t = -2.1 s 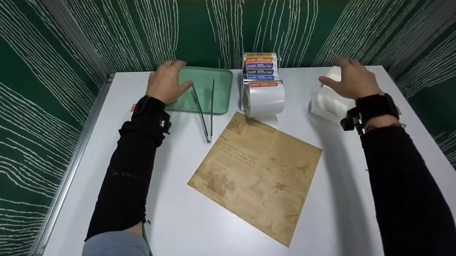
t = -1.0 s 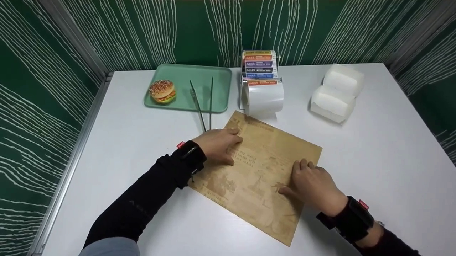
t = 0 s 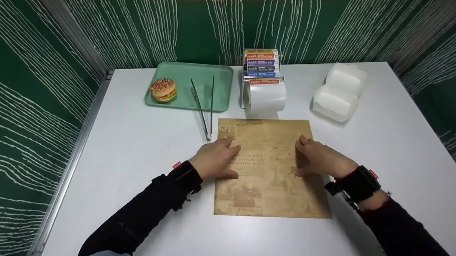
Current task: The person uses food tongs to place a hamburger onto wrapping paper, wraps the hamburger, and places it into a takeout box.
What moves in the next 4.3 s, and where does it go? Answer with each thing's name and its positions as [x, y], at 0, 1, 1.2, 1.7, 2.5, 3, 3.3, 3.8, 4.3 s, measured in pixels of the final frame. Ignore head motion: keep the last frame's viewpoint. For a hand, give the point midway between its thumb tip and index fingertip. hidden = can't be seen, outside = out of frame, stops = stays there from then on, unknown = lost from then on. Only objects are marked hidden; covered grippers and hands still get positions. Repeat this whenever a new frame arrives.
metal food tongs: [206, 109] [206, 109] [206, 109] [206, 108] [198, 104] [187, 100] [166, 94] [138, 98] [144, 101]
left hand: [248, 161] [235, 136] [220, 119] [217, 113] [204, 108] [195, 100] [175, 96] [146, 106] [151, 114]
right hand: [303, 157] [306, 144] [306, 144] [305, 145] [305, 146] [303, 146] stops

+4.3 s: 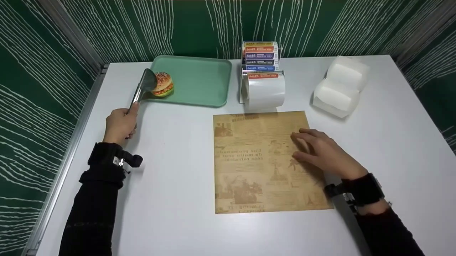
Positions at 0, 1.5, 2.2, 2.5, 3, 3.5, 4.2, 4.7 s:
metal food tongs: [138, 96] [138, 99] [144, 93] [156, 93] [177, 104] [208, 123] [235, 143] [237, 144]
sesame bun hamburger: [162, 85] [162, 83] [170, 77] [184, 78] [211, 90] [243, 117] [270, 144] [272, 147]
left hand: [147, 109] [148, 110] [155, 107] [164, 109] [180, 121] [205, 142] [235, 156] [238, 156]
right hand: [301, 143] [305, 140] [312, 137] [317, 137] [322, 136] stops

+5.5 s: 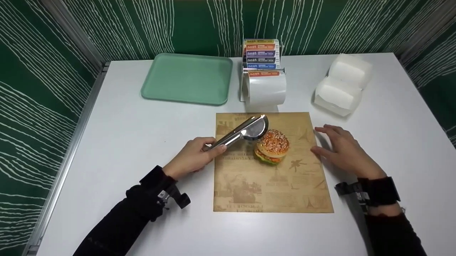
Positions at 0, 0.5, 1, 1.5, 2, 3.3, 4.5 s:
metal food tongs: [234, 136] [216, 117] [182, 101] [159, 92] [156, 96] [156, 101] [156, 101]
left hand: [233, 149] [216, 131] [188, 112] [165, 101] [161, 102] [224, 119] [231, 118]

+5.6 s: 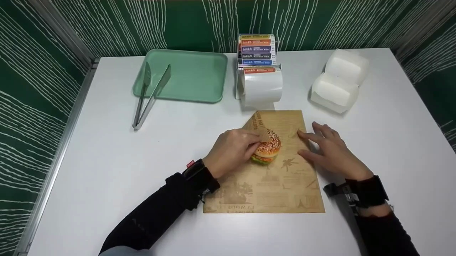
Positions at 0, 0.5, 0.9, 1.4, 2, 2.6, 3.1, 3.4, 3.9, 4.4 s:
right hand: [308, 141] [308, 141] [311, 160] [314, 193] [318, 174] [305, 157] [296, 152] [295, 151] [293, 149] [288, 144]

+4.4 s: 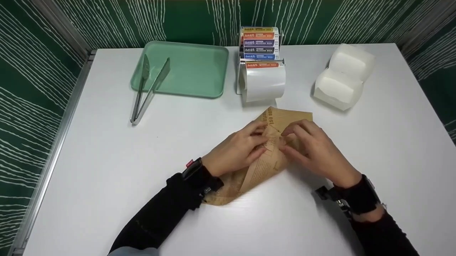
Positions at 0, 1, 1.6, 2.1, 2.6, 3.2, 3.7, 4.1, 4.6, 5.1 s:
right hand: [291, 142] [310, 117] [306, 118] [315, 121] [310, 117] [290, 134] [285, 140] [296, 139] [312, 149] [309, 157]

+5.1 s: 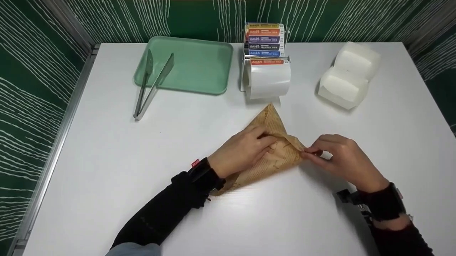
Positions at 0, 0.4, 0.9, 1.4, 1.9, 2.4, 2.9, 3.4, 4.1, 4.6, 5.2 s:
brown printed wrapping paper: [266, 152] [266, 153] [266, 153] [264, 153] [262, 154] [253, 158] [252, 159] [249, 161] stops
left hand: [283, 142] [284, 142] [284, 143] [283, 141] [282, 143] [275, 138] [266, 110] [262, 113] [263, 114] [262, 112] [239, 147]
right hand: [313, 155] [317, 152] [320, 145] [313, 151] [300, 151] [281, 144] [280, 146] [278, 150] [281, 153] [275, 155] [278, 152]

